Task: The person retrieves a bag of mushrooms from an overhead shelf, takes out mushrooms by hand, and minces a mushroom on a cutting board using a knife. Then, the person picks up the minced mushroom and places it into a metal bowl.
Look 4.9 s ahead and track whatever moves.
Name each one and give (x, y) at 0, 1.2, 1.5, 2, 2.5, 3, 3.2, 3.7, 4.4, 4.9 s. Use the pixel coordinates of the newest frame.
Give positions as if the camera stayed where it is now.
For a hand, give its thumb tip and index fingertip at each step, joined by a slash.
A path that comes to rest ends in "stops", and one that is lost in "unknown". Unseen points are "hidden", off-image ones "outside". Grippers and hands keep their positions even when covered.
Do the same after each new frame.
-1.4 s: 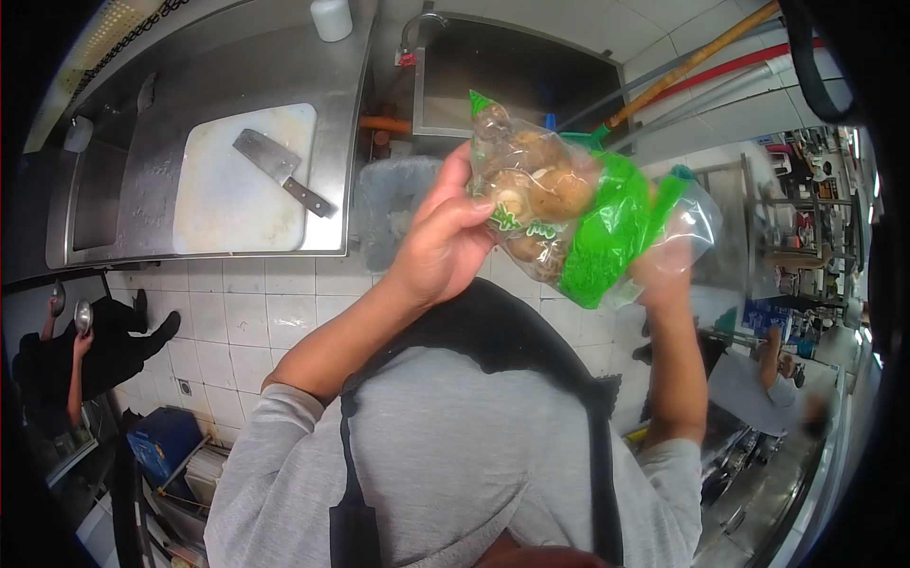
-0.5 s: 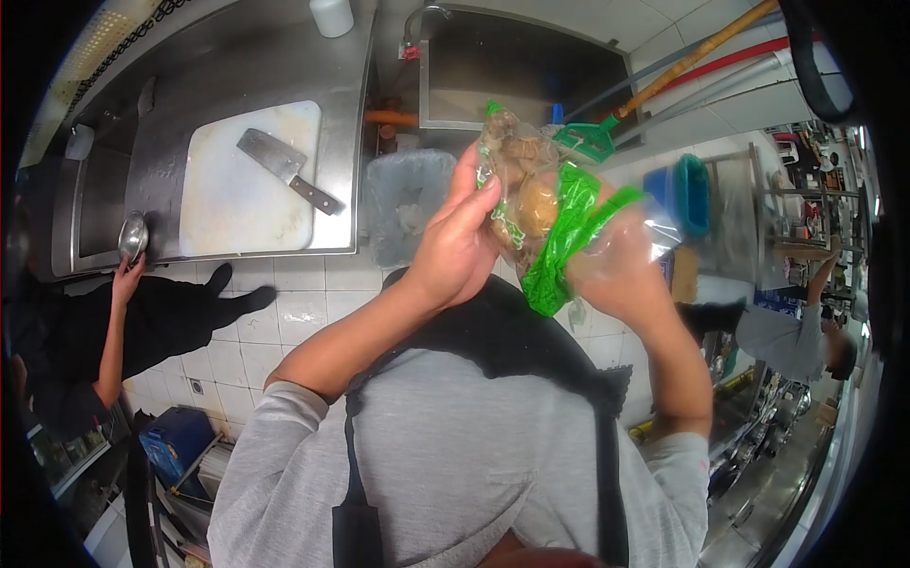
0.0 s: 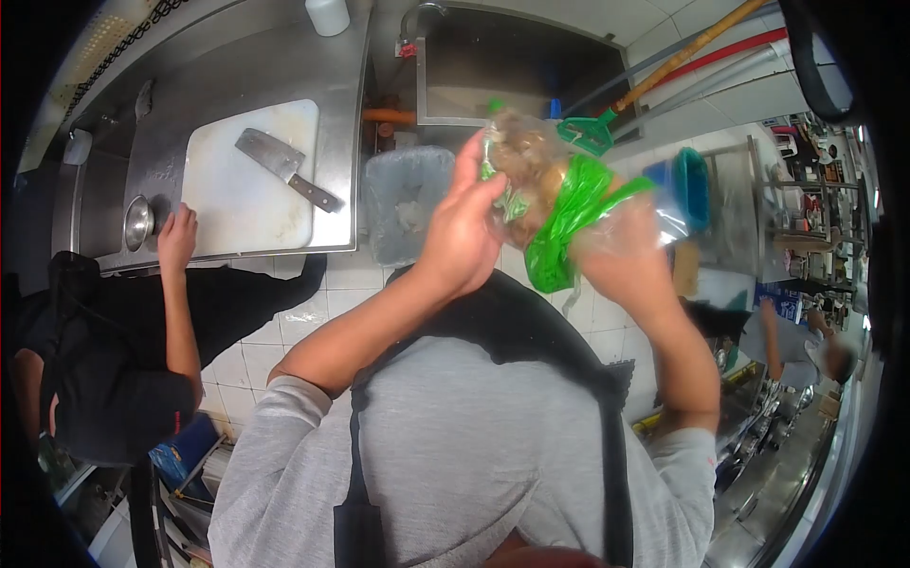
clear and green plastic bag of mushrooms: (557, 203) (528, 226) (516, 237) (527, 211) (538, 182) (579, 209) (600, 234) (627, 176) (625, 229) (624, 170)
dark brown shiitake mushroom: hidden (650, 307) (686, 315) (650, 304) (652, 275) (653, 252) (670, 256) (722, 219) (662, 232) (628, 240)
light brown shiitake mushroom: hidden (665, 259) (689, 255) (639, 278) hidden hidden hidden (714, 194) (654, 207) (621, 215)
left hand: (500, 173)/(498, 129) (484, 174)/(528, 173) (464, 176)/(521, 170) unknown
right hand: (562, 227)/(571, 198) (667, 284)/(669, 201) (734, 282)/(697, 192) (591, 315)/(627, 259) (579, 235)/(594, 201) (644, 212)/(619, 196) (660, 218)/(633, 196) (679, 205)/(702, 153) (659, 171)/(634, 176) (645, 202)/(607, 181)

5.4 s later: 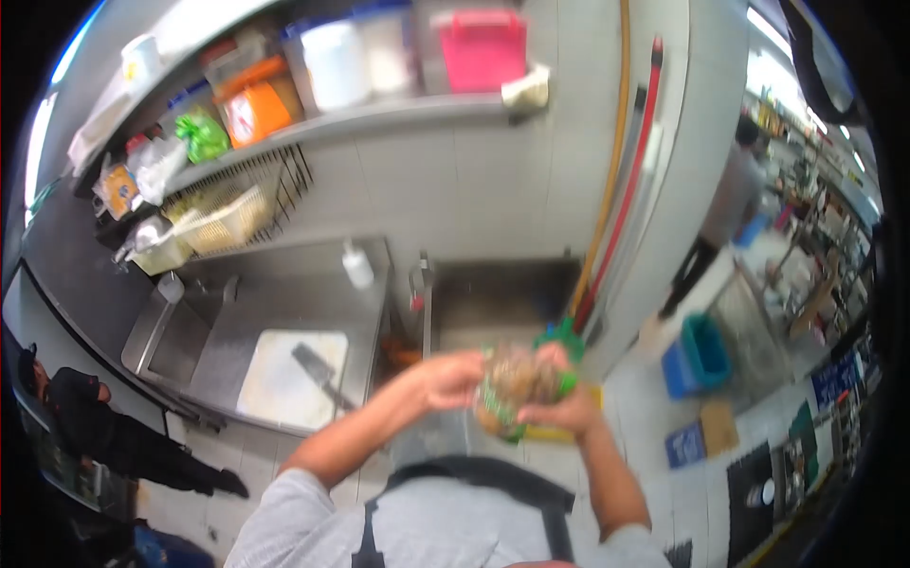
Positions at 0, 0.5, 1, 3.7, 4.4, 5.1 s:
clear and green plastic bag of mushrooms: (515, 388) (551, 354) (490, 251) outside hidden hidden
dark brown shiitake mushroom: (516, 372) (531, 329) (553, 258) hidden (597, 416) (692, 412)
left hand: (496, 370)/(521, 363) (528, 345)/(539, 333) (487, 260)/(481, 203) unknown
right hand: (514, 419)/(532, 367) (572, 389)/(586, 342) (508, 305)/(529, 205) unknown

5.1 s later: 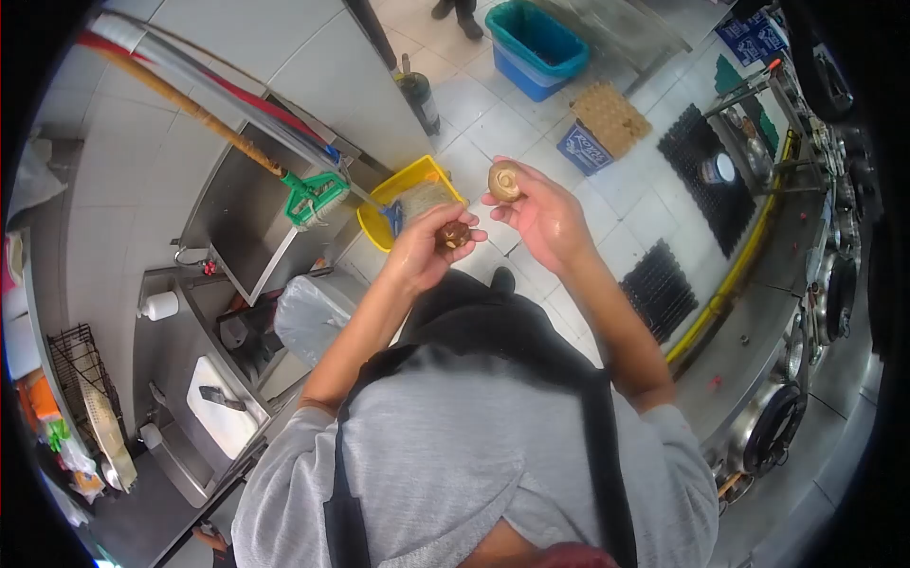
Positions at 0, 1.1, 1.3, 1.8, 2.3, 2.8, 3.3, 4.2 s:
dark brown shiitake mushroom: (454, 234) (423, 84) (414, 67) (386, 14) (383, 20) (394, 27) hidden hidden
light brown shiitake mushroom: (505, 180) (458, 67) (457, 63) outside (437, 20) (417, 23) outside outside
left hand: (452, 202)/(465, 208) (448, 75)/(449, 64) (426, 68)/(433, 62) (361, 8)/outside (362, 16)/(388, 4) (383, 15)/(401, 21) outside outside
right hand: (519, 172)/(494, 161) (457, 67)/(450, 66) (461, 58)/(450, 57) outside (398, 28)/(411, 14) (397, 26)/(401, 14) outside outside

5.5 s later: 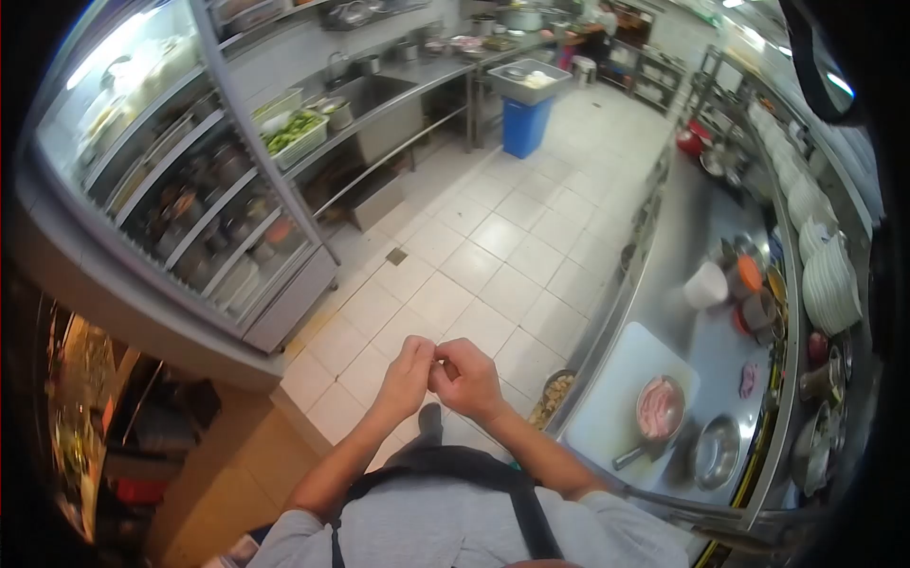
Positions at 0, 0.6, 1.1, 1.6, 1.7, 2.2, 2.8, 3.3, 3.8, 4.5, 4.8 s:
dark brown shiitake mushroom: hidden (483, 266) (538, 181) (571, 129) (585, 127) (607, 106) (582, 82) (601, 82) (616, 66) (650, 73) hidden
light brown shiitake mushroom: hidden (503, 262) (556, 166) (583, 113) (598, 107) (619, 95) (613, 77) (621, 66) (643, 61) (675, 35) (690, 57)
left hand: (427, 344)/(430, 346) (480, 239)/(488, 235) (534, 147)/(536, 144) (575, 96)/(576, 93) (585, 89)/(586, 86) (611, 74)/(614, 76) (589, 62)/(595, 68) (605, 59)/(611, 62) (622, 58)/(623, 60) (656, 65)/(656, 67) (651, 81)/(650, 82)
right hand: (439, 363)/(440, 354) (487, 244)/(494, 238) (536, 150)/(541, 147) (578, 99)/(580, 96) (589, 93)/(592, 90) (625, 81)/(617, 81) (619, 68)/(613, 68) (622, 57)/(622, 60) (646, 56)/(645, 55) (677, 32)/(677, 31) (690, 53)/(691, 51)

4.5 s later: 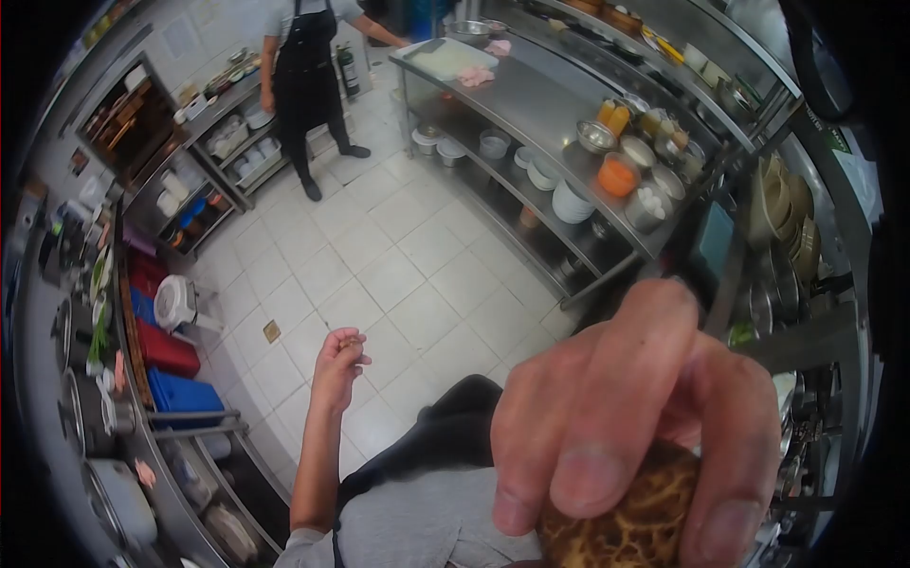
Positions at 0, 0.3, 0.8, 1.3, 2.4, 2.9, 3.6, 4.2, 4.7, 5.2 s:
dark brown shiitake mushroom: (348, 342) hidden hidden hidden hidden hidden (454, 56) stops
light brown shiitake mushroom: (619, 511) (472, 144) (424, 126) (497, 104) (493, 91) stops
cleaver with steel handle: (424, 48) (424, 48) (424, 48) (424, 48) (424, 48) (424, 48) (424, 48) (424, 48) (434, 46) (471, 39)
left hand: (358, 346)/(356, 333) (351, 316)/(348, 313) (342, 276)/(344, 280) (365, 111)/(362, 116) (366, 24)/(371, 23) (364, 20)/(368, 21) (383, 25)/(390, 27) (446, 41)/(453, 41) (428, 28)/(431, 31) (462, 54)/(471, 51)
right hand: (697, 533)/(724, 531) (480, 118)/(459, 87) (437, 106)/(428, 109) (489, 90)/(495, 93) (441, 43)/(445, 42) (451, 55)/(458, 53) (413, 59)/(428, 59) (422, 49)/(428, 50) (415, 48)/(424, 46) (443, 35)/(457, 42)

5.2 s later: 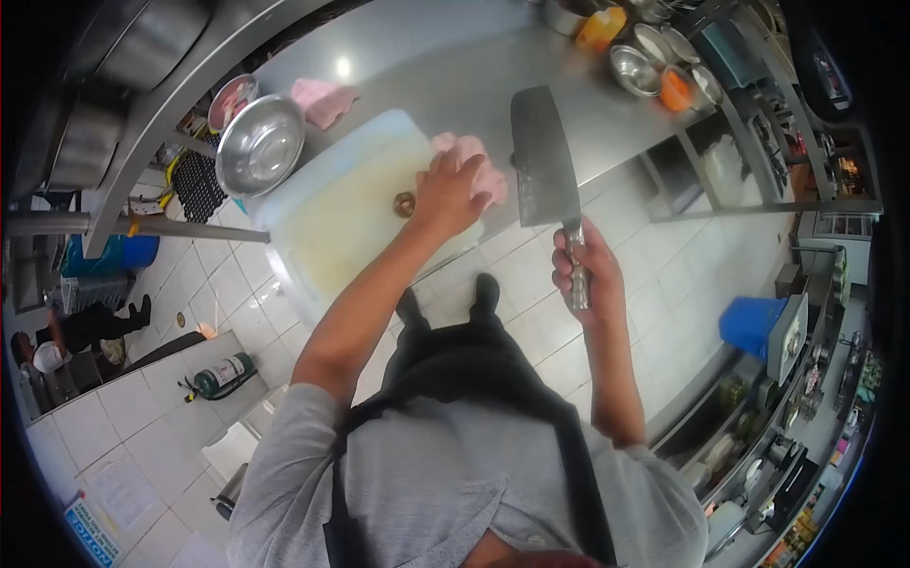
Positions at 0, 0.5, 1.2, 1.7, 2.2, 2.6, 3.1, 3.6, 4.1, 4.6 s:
cleaver with steel handle: (546, 170) (537, 179) (525, 204) (475, 241) (472, 241) (470, 233) (469, 234) (477, 230) (468, 228) (469, 223)
pink cloth: (472, 165) (487, 158) (286, 248) (301, 243) stops
left hand: (476, 191)/(474, 169) (484, 168)/(487, 150) (321, 230)/(301, 212) (409, 213)/(400, 203) (409, 212)/(403, 201) (408, 213)/(403, 200) (404, 214)/(401, 197) (409, 209)/(407, 198) (411, 207)/(404, 201) (411, 202)/(404, 200)
right hand: (570, 250)/(563, 210) (581, 269)/(564, 224) (569, 257)/(549, 241) (519, 286)/(502, 266) (514, 287)/(503, 261) (511, 273)/(498, 255) (520, 262)/(510, 256) (524, 269)/(509, 253) (517, 267)/(506, 249) (517, 259)/(510, 258)

